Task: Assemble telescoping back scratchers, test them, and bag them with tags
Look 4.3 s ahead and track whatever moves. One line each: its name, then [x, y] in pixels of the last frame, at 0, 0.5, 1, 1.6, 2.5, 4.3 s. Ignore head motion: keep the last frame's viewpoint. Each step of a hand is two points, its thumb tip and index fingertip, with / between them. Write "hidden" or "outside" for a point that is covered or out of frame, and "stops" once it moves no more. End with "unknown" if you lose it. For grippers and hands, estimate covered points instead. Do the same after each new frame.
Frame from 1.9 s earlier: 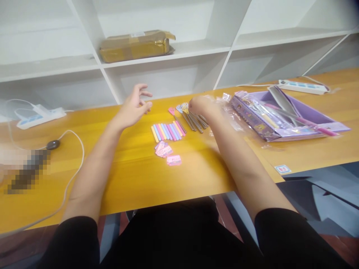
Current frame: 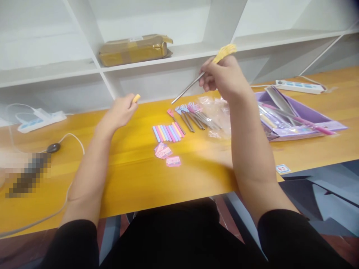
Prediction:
telescoping metal back scratcher with yellow claw: [200, 76] hidden hidden hidden hidden [170, 96]
yellow handle sleeve: [135, 100] [134, 94] [127, 90] [129, 94] [127, 92] [139, 102]
left hand: [136, 103]/[138, 109] [141, 96]/[143, 83] [136, 92]/[137, 84] [137, 96]/[140, 89] [131, 93]/[132, 103] [141, 105]/[141, 109]
right hand: [201, 71]/[201, 74] [202, 42]/[191, 58] [205, 28]/[182, 56] [204, 25]/[182, 63] [194, 38]/[172, 72] [174, 81]/[185, 93]

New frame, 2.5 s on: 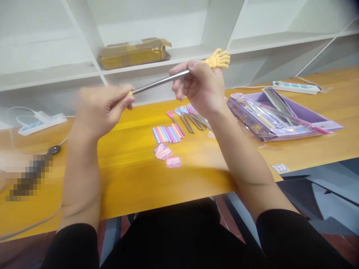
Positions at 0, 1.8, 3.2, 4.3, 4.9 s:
telescoping metal back scratcher with yellow claw: [173, 77] [169, 97] [161, 104] [160, 111] [156, 111]
yellow handle sleeve: [127, 95] [138, 104] hidden [126, 116] [125, 114]
left hand: [132, 96]/[132, 105] [141, 107]/[141, 110] [147, 108]/[147, 112] [150, 115]/[148, 121] [140, 114]/[142, 121]
right hand: [192, 44]/[171, 75] [173, 84]/[184, 95] [166, 92]/[171, 105] [164, 110]/[166, 113] [167, 108]/[166, 113]

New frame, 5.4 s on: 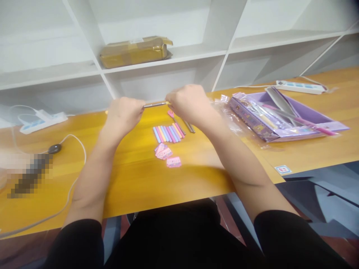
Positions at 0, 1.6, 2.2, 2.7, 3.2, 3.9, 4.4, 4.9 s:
telescoping metal back scratcher with yellow claw: [158, 104] [181, 83] [177, 82] [176, 80] [176, 78] [159, 92] [157, 93] [155, 91]
yellow handle sleeve: [119, 111] [88, 100] [79, 95] [76, 96] [80, 93] [116, 95] [115, 95] [109, 93]
left hand: [136, 110]/[137, 117] [95, 102]/[91, 106] [81, 97]/[81, 100] [79, 93]/[78, 100] [86, 89]/[86, 94] [118, 97]/[117, 100] [114, 98]/[115, 98] [113, 94]/[113, 100]
right hand: [177, 101]/[172, 107] [246, 74]/[243, 79] [238, 74]/[247, 77] [242, 69]/[250, 73] [240, 69]/[248, 72] [178, 89]/[187, 93] [177, 90]/[182, 95] [177, 90]/[183, 97]

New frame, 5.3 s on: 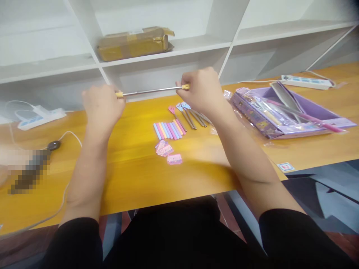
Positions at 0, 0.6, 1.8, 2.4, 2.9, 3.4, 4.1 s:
telescoping metal back scratcher with yellow claw: [156, 90] [155, 97] [154, 103] [152, 101] [155, 96] [153, 98] [157, 110]
yellow handle sleeve: [118, 95] [96, 107] [93, 112] [89, 108] [93, 106] [92, 105] [115, 115]
left hand: [122, 97]/[120, 101] [131, 103]/[132, 109] [136, 108]/[138, 114] [131, 105]/[131, 112] [127, 103]/[128, 109] [126, 103]/[130, 110] [144, 112]/[145, 120]
right hand: [179, 86]/[181, 93] [174, 92]/[176, 97] [169, 102]/[168, 106] [171, 102]/[171, 106] [181, 94]/[177, 98] [175, 101]/[172, 106] [163, 109]/[164, 112]

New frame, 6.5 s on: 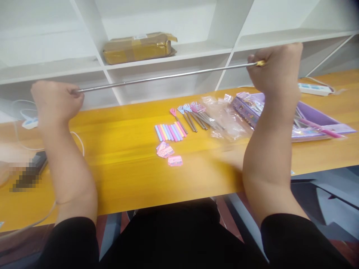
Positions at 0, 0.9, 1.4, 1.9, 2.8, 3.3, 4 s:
telescoping metal back scratcher with yellow claw: [177, 75] [177, 72] [184, 72] [181, 74] [155, 111] stops
left hand: [83, 94]/[81, 101] [85, 94]/[78, 96] [67, 87]/[73, 95] [71, 88]/[75, 95] [135, 113]/[138, 118] stops
right hand: [251, 65]/[247, 69] [257, 56]/[254, 67] unknown

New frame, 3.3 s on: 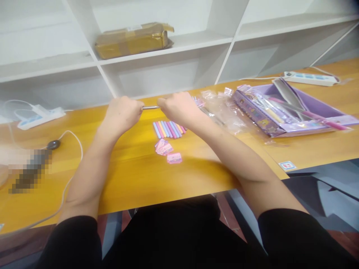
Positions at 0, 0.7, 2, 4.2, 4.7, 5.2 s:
telescoping metal back scratcher with yellow claw: [153, 108] [154, 106] [156, 103] hidden hidden [181, 63]
right hand: [169, 104]/[162, 108] [172, 102]/[163, 105] [178, 100]/[170, 103] unknown

